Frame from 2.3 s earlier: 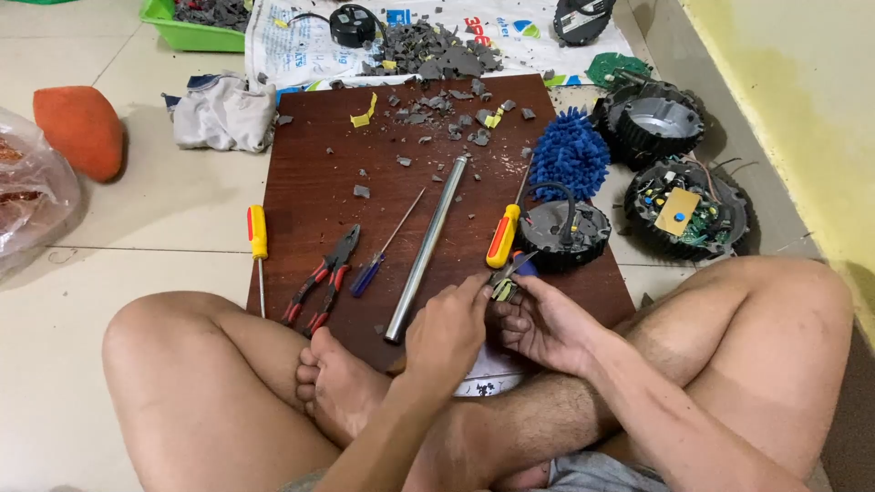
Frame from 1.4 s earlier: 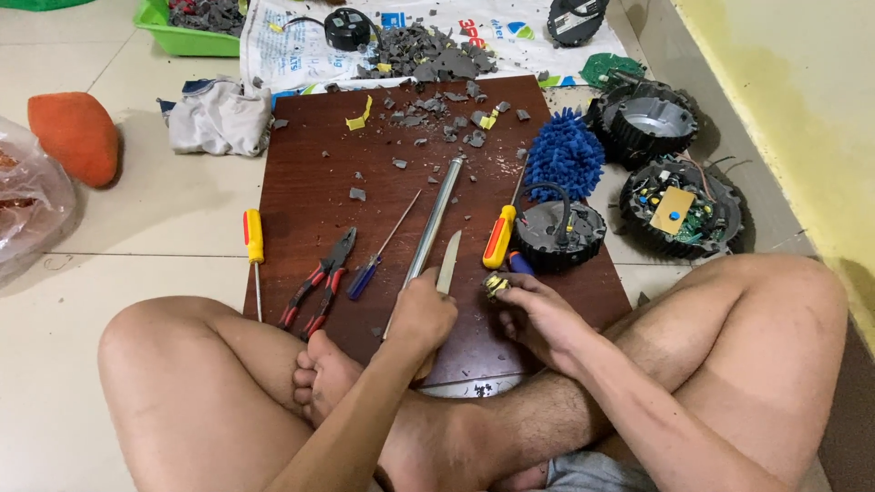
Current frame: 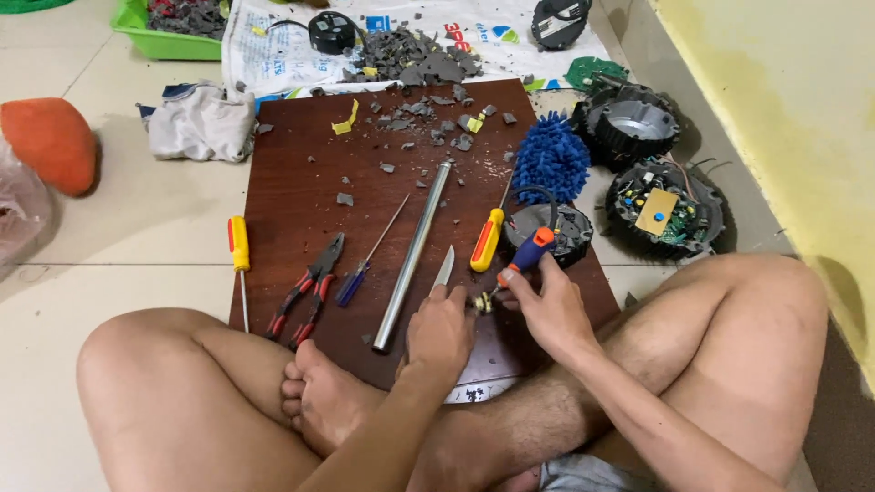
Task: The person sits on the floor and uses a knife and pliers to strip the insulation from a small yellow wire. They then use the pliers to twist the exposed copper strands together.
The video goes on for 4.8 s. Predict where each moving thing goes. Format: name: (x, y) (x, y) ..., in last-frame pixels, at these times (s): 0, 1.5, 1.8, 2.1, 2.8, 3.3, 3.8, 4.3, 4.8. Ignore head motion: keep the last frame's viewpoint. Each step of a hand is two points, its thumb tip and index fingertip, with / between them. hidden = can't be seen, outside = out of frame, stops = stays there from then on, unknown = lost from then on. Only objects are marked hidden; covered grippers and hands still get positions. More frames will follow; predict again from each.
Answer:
wooden-handled knife: (432, 301) (424, 317) stops
silver metal pipe: (413, 256) (422, 244) (408, 241) (483, 229) (476, 202) (498, 238) (498, 281) (492, 245) (421, 238)
blue and orange screwdriver: (526, 256) (497, 264) (492, 264) (489, 270) (489, 278) (486, 272) (484, 265) (496, 285) (553, 258)
left hand: (472, 316)/(461, 305) (405, 301)/(395, 285) (428, 263)/(402, 287) (461, 298)/(439, 327) (460, 284)/(434, 326) (477, 324)/(447, 348) (480, 341)/(451, 367) (476, 317)/(449, 351) (420, 276)/(396, 299)
right hand: (504, 274)/(511, 272) (479, 295)/(503, 265) (479, 299)/(496, 266) (478, 302)/(491, 279) (483, 305)/(487, 277) (485, 304)/(486, 270) (495, 311)/(481, 276) (491, 312)/(490, 273) (519, 274)/(532, 275)

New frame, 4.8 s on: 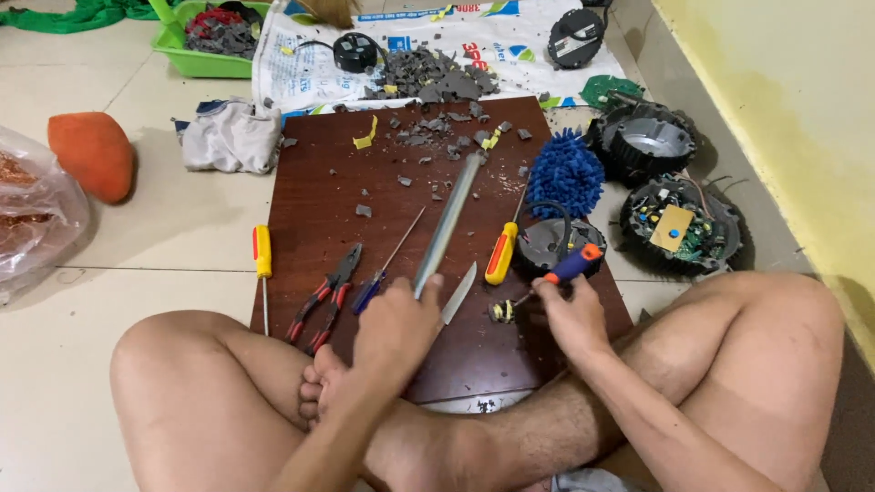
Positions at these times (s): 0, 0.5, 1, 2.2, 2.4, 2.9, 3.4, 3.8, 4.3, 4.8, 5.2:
wooden-handled knife: (444, 318) (444, 318) (444, 318) (444, 318) (444, 318) (444, 318) (444, 318) (444, 318) (443, 316) (485, 297) (489, 297)
silver metal pipe: (439, 246) (423, 253) (410, 261) stops
blue and orange screwdriver: (569, 268) (524, 284) stops
small coil component with yellow tape: (502, 312) (502, 312) (482, 310) (489, 313) (487, 316) (484, 313) (483, 324) (481, 322) (486, 311) (498, 296) (495, 297)
left hand: (437, 283)/(413, 305) (399, 298)/(386, 288) (489, 326)/(469, 311) (478, 310)/(476, 316) (471, 315)/(475, 316) (487, 326)/(476, 311) (480, 329)/(474, 323) (472, 335)/(473, 316) (441, 332)/(431, 317) (486, 302)/(493, 296) (485, 303)/(483, 291)
right hand: (535, 283)/(548, 284) (524, 305)/(550, 284) (506, 323)/(487, 304) (490, 324)/(484, 302) (494, 323)/(488, 309) (495, 319)/(492, 311) (492, 324)/(491, 321) (494, 338)/(493, 327) (482, 329)/(490, 307) (502, 300)/(499, 296) (496, 306)/(492, 295)

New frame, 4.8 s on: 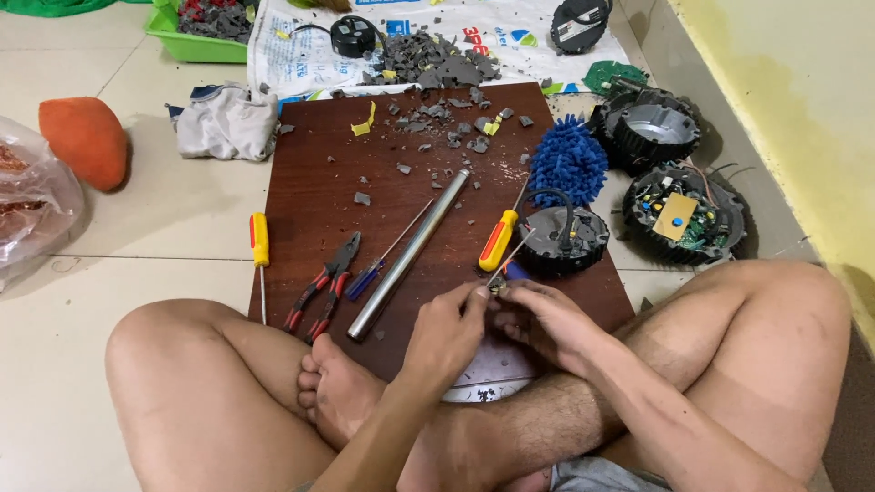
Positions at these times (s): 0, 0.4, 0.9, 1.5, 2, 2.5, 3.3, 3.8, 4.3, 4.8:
wooden-handled knife: (483, 288) (487, 288) (469, 291) (442, 310) (446, 311) (438, 307) stops
silver metal pipe: (409, 253) (409, 253) (409, 253) (409, 253) (409, 253) (435, 248) (424, 202) (412, 176) (415, 208) (405, 222)
small coil component with yellow tape: (496, 287) (493, 288) (491, 286) (510, 283) (489, 305) (463, 251) (437, 228) (437, 228) (428, 229) (410, 197)
left hand: (484, 294)/(491, 288) (483, 295)/(481, 283) (467, 295)/(473, 294) (443, 315)/(440, 302) (444, 315)/(429, 303) (424, 292)/(407, 289) (417, 254)/(394, 272) (409, 238)/(388, 260) (411, 264)/(394, 270) (409, 258)/(389, 274)
right hand: (500, 292)/(497, 288) (494, 298)/(491, 287) (504, 285)/(496, 293) (531, 281)/(533, 292) (485, 309)/(486, 291) (466, 266)/(471, 253) (487, 289)/(492, 271) (489, 281)/(492, 265) (439, 246)/(443, 230) (469, 249)/(486, 232)

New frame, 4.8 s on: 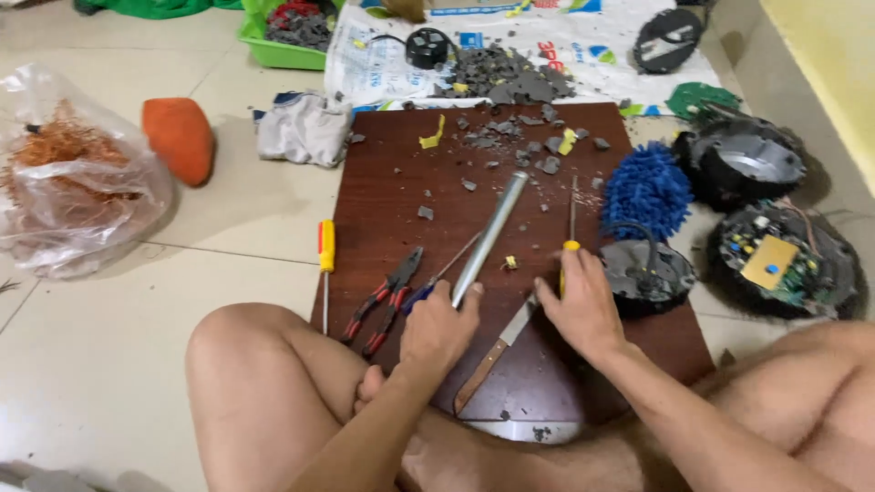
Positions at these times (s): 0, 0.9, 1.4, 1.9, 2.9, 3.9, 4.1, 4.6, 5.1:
silver metal pipe: (480, 256) (489, 261) (472, 254) (475, 233) (495, 247) (498, 265) (483, 275) (482, 287) (480, 298)
small coil component with yellow tape: (510, 262) (510, 262) (510, 262) (510, 262) (581, 258) hidden hidden hidden (586, 389)
left hand: (478, 291)/(453, 301) (478, 300)/(456, 312) (468, 290)/(446, 301) (473, 281)/(452, 300) (487, 290)/(462, 307) (488, 303)/(462, 315) (476, 307)/(452, 312) (469, 324)/(450, 305) (552, 371)/(528, 343)
right hand: (540, 283)/(559, 266) (576, 283)/(579, 272) (604, 314)/(606, 308) (541, 289)/(543, 275) (558, 246)/(562, 242) (626, 312)/(627, 308) (660, 317)/(660, 312) (625, 359)/(641, 340) (555, 333)/(555, 335)

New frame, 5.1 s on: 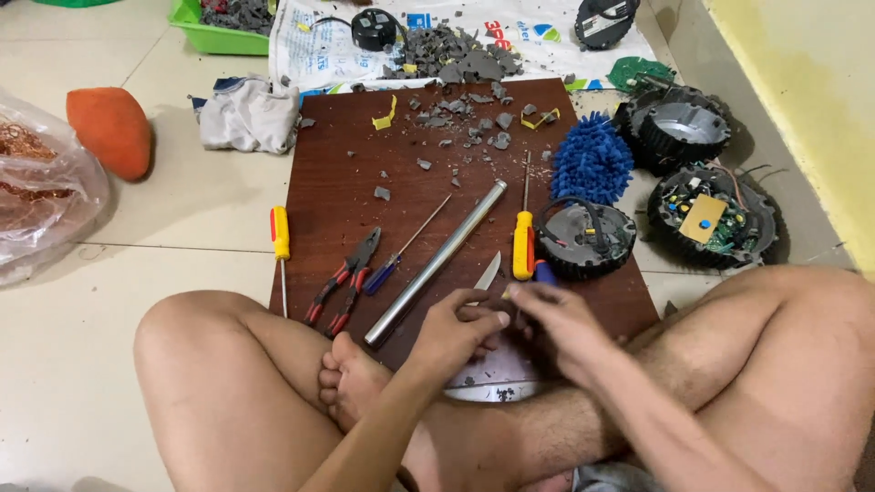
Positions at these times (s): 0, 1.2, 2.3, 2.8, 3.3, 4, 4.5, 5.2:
wooden-handled knife: (474, 292) (474, 292) (474, 292) (474, 292) (474, 292) (474, 292) (468, 314) (477, 358)
small coil component with yellow tape: (507, 294) (494, 303) (494, 304) (497, 305) (497, 307) (494, 300) (522, 295) (525, 285)
left hand: (507, 322)/(487, 301) (500, 315)/(489, 308) (480, 285)/(494, 322) (504, 312)/(488, 304) (503, 321)/(495, 302) (493, 315)/(486, 300) (467, 321)/(446, 310) (476, 339)/(487, 323)
right hand: (508, 287)/(511, 291) (504, 302)/(500, 313) (500, 305)/(498, 306) (507, 304)/(502, 305) (505, 302)/(500, 302) (493, 304)/(495, 292) (526, 292)/(525, 290) (540, 286)/(523, 279)

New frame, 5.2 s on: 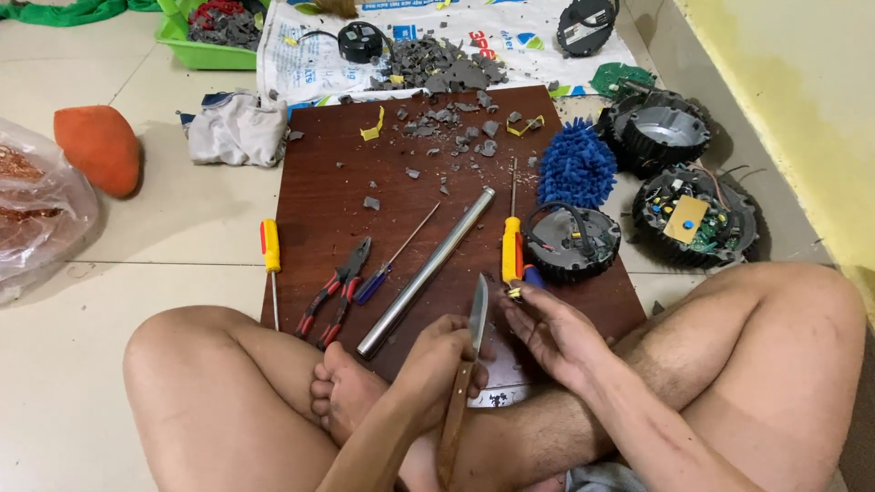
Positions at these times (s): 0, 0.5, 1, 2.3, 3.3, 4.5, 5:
wooden-handled knife: (466, 364) (475, 369) (475, 369) (476, 375) (464, 375) (457, 397) (456, 396)
small coil component with yellow tape: (514, 291) (508, 291) (508, 290) (508, 294) (513, 299) (494, 310) (494, 315)
left hand: (467, 346)/(479, 329) (488, 330)/(506, 333) (488, 332)/(506, 335) (490, 333)/(507, 338) (471, 337)/(499, 324) (483, 322)/(504, 345) (483, 324)/(497, 350)
right hand: (529, 292)/(513, 286) (526, 293)/(508, 287) (527, 294)/(510, 288) (524, 296)/(509, 288) (525, 292)/(505, 294) (506, 305)/(483, 304) (504, 307)/(484, 311)

